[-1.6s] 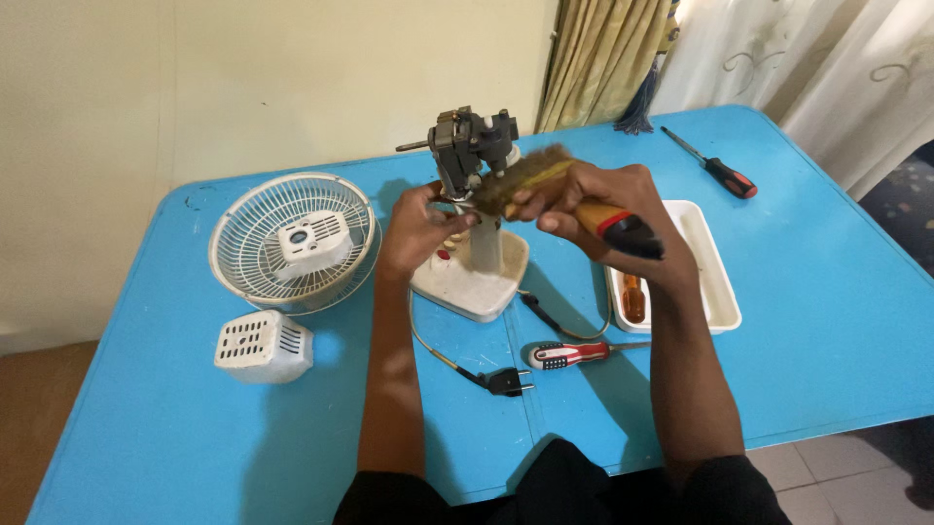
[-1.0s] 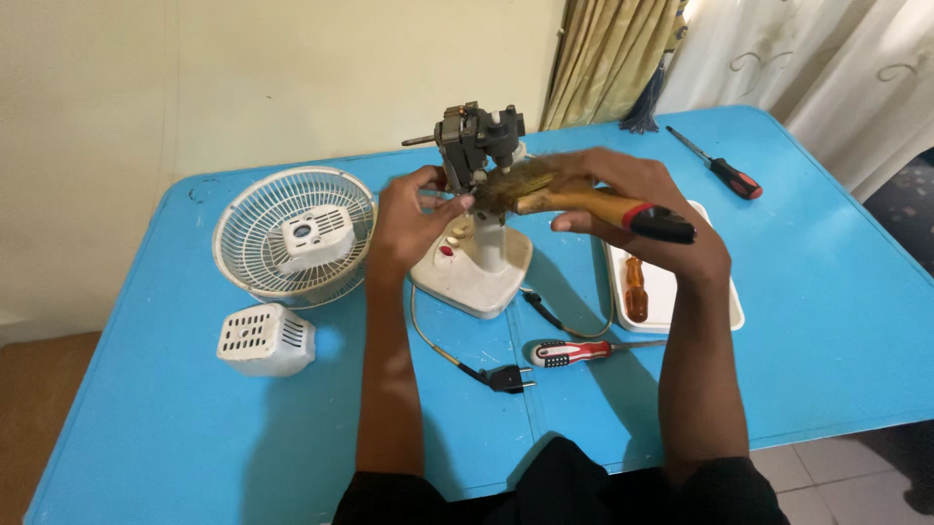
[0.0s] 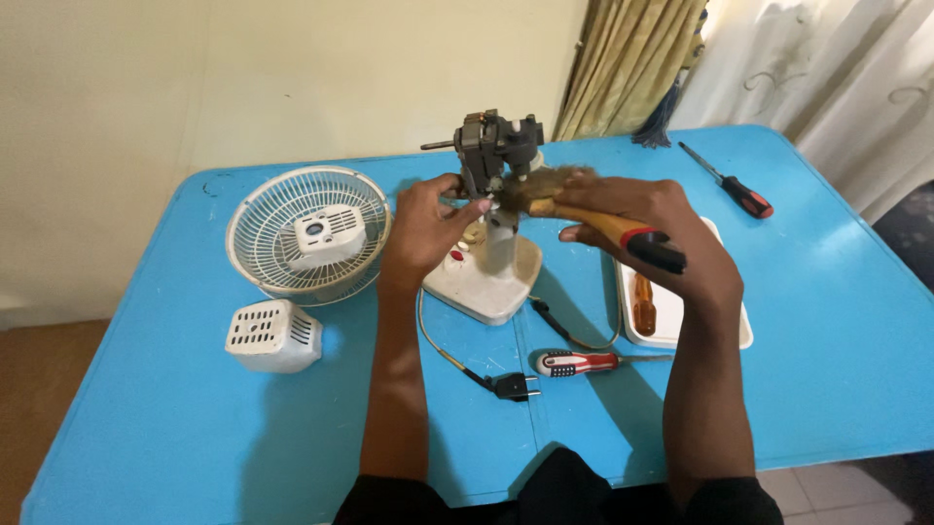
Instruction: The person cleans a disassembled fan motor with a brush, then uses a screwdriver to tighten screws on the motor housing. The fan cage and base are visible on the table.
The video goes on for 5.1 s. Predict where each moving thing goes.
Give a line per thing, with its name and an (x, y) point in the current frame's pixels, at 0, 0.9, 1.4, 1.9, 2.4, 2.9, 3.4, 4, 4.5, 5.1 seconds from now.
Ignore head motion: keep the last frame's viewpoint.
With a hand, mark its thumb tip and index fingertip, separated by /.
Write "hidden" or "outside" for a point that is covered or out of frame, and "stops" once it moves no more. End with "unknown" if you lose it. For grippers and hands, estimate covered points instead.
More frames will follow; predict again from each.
wooden-handled paintbrush: (581, 216) (584, 218) (588, 215) (592, 224) (595, 224) (597, 215) (596, 205) (584, 192) (584, 203) (594, 217)
left hand: (488, 202)/(477, 190) (470, 182)/(472, 203) (496, 190)/(480, 168) (498, 192)/(481, 170) (494, 192)/(480, 169) (496, 192)/(481, 172) outside/(605, 477) (653, 515)/(664, 462) (619, 463)/(652, 464) (470, 184)/(435, 164)
right hand: (562, 244)/(552, 201) (568, 247)/(560, 207) (566, 240)/(568, 201) (563, 250)/(561, 211) (569, 249)/(561, 214) (563, 238)/(564, 204) (563, 226)/(564, 192) (562, 207)/(563, 167) (568, 218)/(564, 182) (561, 231)/(565, 195)

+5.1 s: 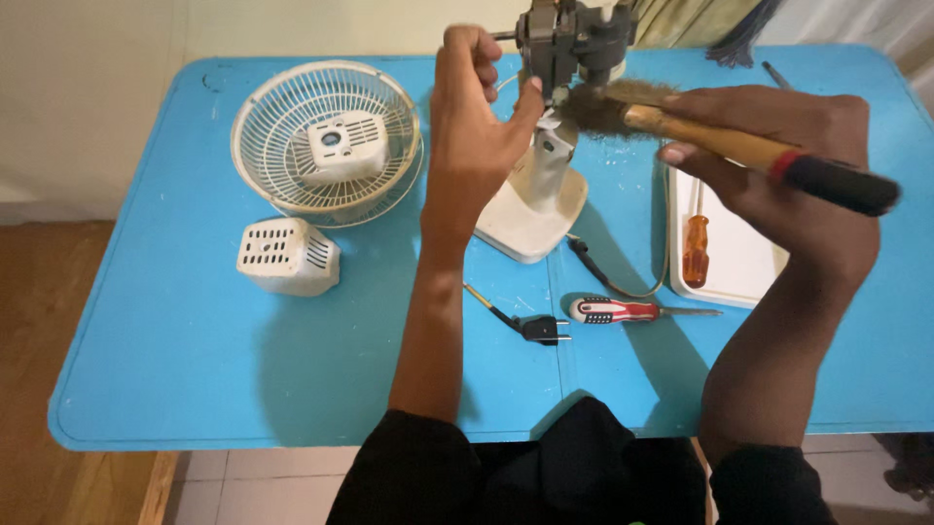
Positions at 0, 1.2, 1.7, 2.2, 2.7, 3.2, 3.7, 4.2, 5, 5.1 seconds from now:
wooden-handled paintbrush: (708, 137) (836, 160) (683, 180) (689, 168) (684, 171) (682, 196) (565, 244) (478, 200) (700, 150) (683, 156)
fan motor on white stand: (555, 111) (566, 102) (567, 101) (569, 101) (568, 103) (571, 104) (571, 103) (569, 50) stops
left hand: (540, 82)/(501, 48) (554, 100)/(539, 35) (557, 99)/(537, 38) (554, 98)/(534, 36) (554, 99)/(534, 36) (554, 102)/(534, 36) (541, 103)/(530, 43) (442, 98)/(420, 42) (490, 48)/outside (502, 58)/outside
right hand: (657, 154)/(674, 104) (662, 210)/(654, 155) (630, 211)/(612, 185) (629, 196)/(622, 177) (611, 205)/(605, 177) (596, 236)/(575, 207) (529, 279)/(504, 254) (492, 226)/(449, 193) (605, 179)/(609, 132) (608, 189)/(612, 141)

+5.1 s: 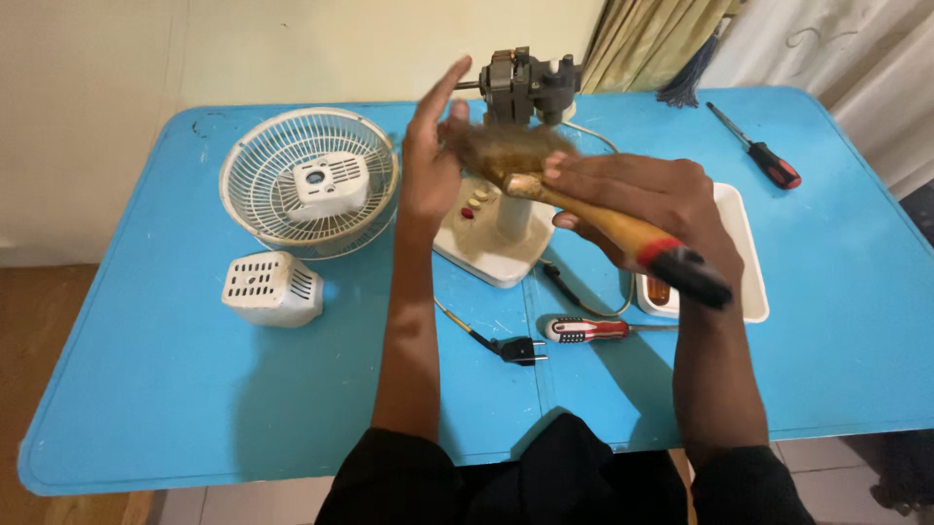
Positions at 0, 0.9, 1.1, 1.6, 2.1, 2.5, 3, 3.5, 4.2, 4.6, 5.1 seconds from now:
wooden-handled paintbrush: (572, 201) (718, 159) (756, 152) (695, 149) (581, 169) (599, 237) stops
American flag screwdriver: (603, 330) (603, 330) (603, 330) (603, 330) (603, 330) (603, 330) (571, 334) (620, 199) (600, 139) (633, 175) (624, 210)
fan motor on white stand: (522, 117) (520, 144) (517, 136) (538, 147) (535, 146) (535, 150) (532, 150) (526, 151) (526, 153) (555, 158) (561, 167)
left hand: (469, 112)/(465, 60) (515, 121)/(481, 69) (543, 140)/(483, 72) (535, 143)/(487, 74) (531, 142)/(484, 74) (529, 143)/(488, 72) (527, 142)/(485, 71) (521, 148)/(488, 73) (521, 155)/(504, 70) (546, 170)/(549, 74) (539, 182)/(567, 88)
right hand: (561, 224)/(561, 183) (675, 147)/(689, 109) (699, 135)/(712, 115) (673, 157)/(689, 145) (582, 193)/(565, 176) (590, 227)/(575, 223) (567, 361)/(567, 333) (600, 199)/(595, 174) (548, 142)/(575, 105) (570, 164)/(614, 132) (564, 191)/(613, 163)

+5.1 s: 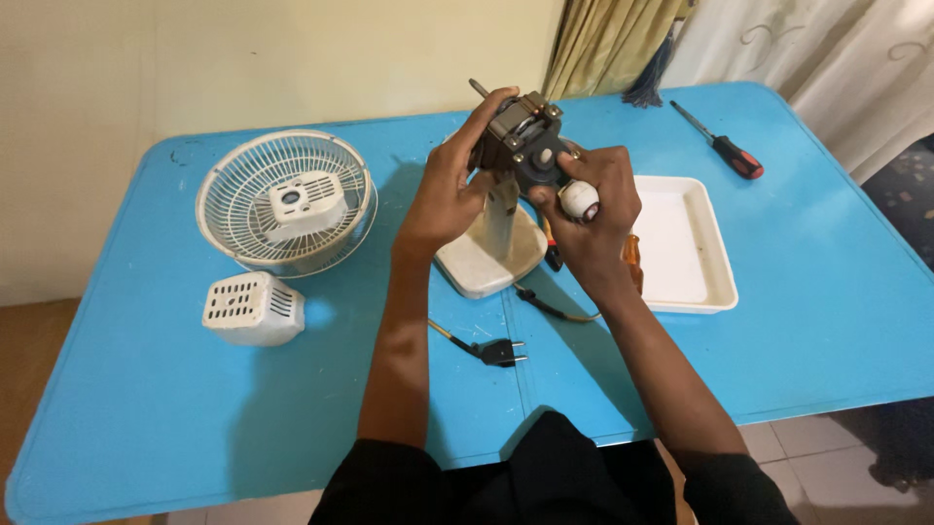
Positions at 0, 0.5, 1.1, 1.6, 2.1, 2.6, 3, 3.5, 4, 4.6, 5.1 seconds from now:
American flag screwdriver: (582, 206) (582, 222) (721, 188) (792, 195) (776, 181) (756, 196) (744, 135) (679, 75) (672, 86) (693, 95) (697, 98)
fan motor on white stand: (514, 168) (522, 171) (532, 177) (551, 181) (551, 177) (552, 178) (550, 180) (547, 180) (546, 179) (544, 178) (540, 189)
left hand: (498, 184)/(512, 92) (500, 184)/(522, 95) (514, 199)/(506, 93) (568, 212)/(580, 144) (586, 203)/(594, 167) (598, 185)/(593, 173) (595, 180)/(594, 164) (587, 179)/(587, 165) (591, 178)/(589, 161) (596, 208)/(568, 127) (574, 201)/(563, 129)
right hand: (520, 191)/(563, 160) (526, 203)/(570, 180) (724, 181)/(717, 132) outside/(824, 211) outside/(842, 162) (905, 287)/(854, 160) outside/(816, 72) outside (730, 54)/outside (760, 106)/outside (787, 90)/outside

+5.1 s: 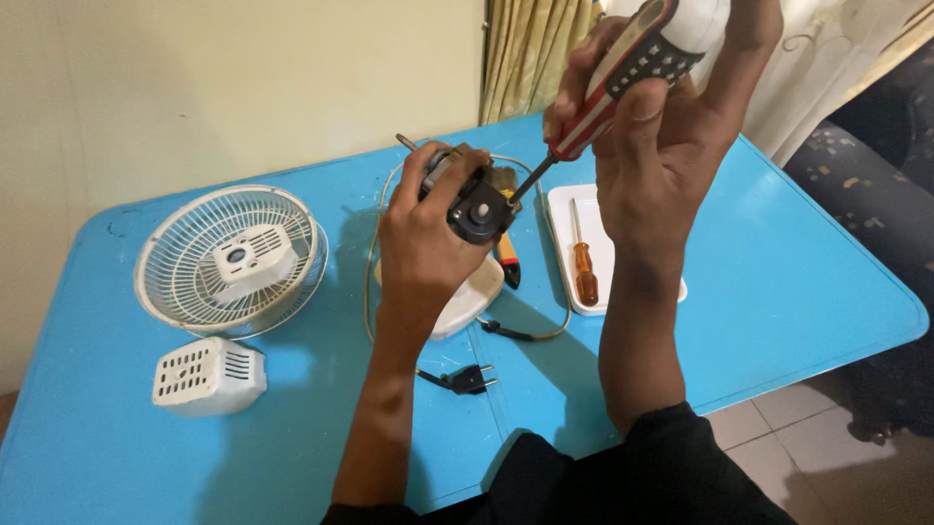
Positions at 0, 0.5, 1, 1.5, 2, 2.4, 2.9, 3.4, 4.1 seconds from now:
American flag screwdriver: (593, 114) (598, 128) (595, 128) (623, 132) (617, 128) (620, 129) (619, 127) (621, 124) (617, 119)
fan motor on white stand: (470, 213) (472, 234) (476, 228) stops
left hand: (504, 219)/(480, 156) (508, 277)/(480, 179) (502, 211)/(526, 192) (518, 249)/(513, 220) (518, 240)/(513, 218) (513, 239)/(511, 220) stops
right hand: (647, 104)/(744, 2) (641, 130)/(742, 5) (670, 107)/outside (666, 127)/(805, 30) (653, 126)/(815, 41) (642, 133)/(807, 30) (632, 138)/(792, 46) (629, 127)/(787, 39) (622, 134)/(787, 35)

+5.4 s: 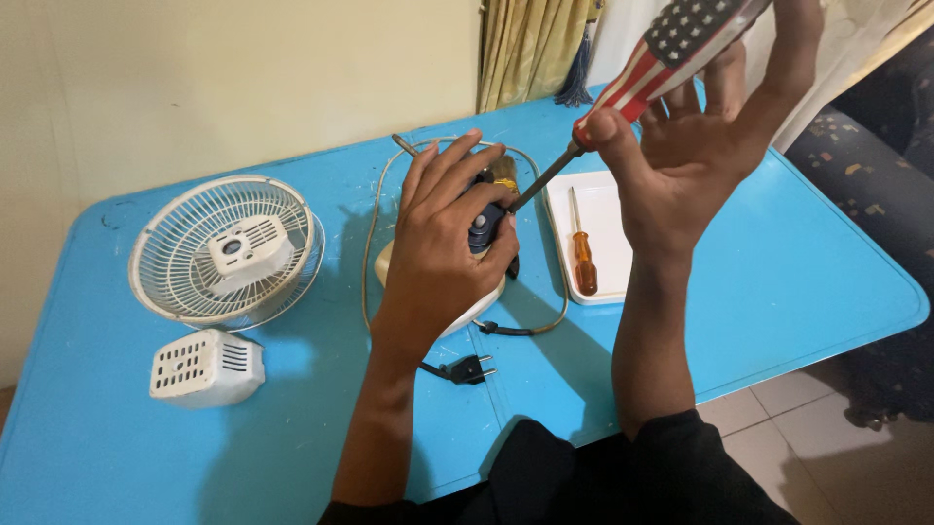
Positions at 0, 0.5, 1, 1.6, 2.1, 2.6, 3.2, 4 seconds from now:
right hand: (615, 110)/(793, 16) (596, 135)/(811, 29) (626, 122)/(823, 13) (627, 114)/(788, 33) (614, 114)/(800, 13) (620, 112)/(788, 18) (616, 123)/(800, 20) (601, 135)/(775, 50)

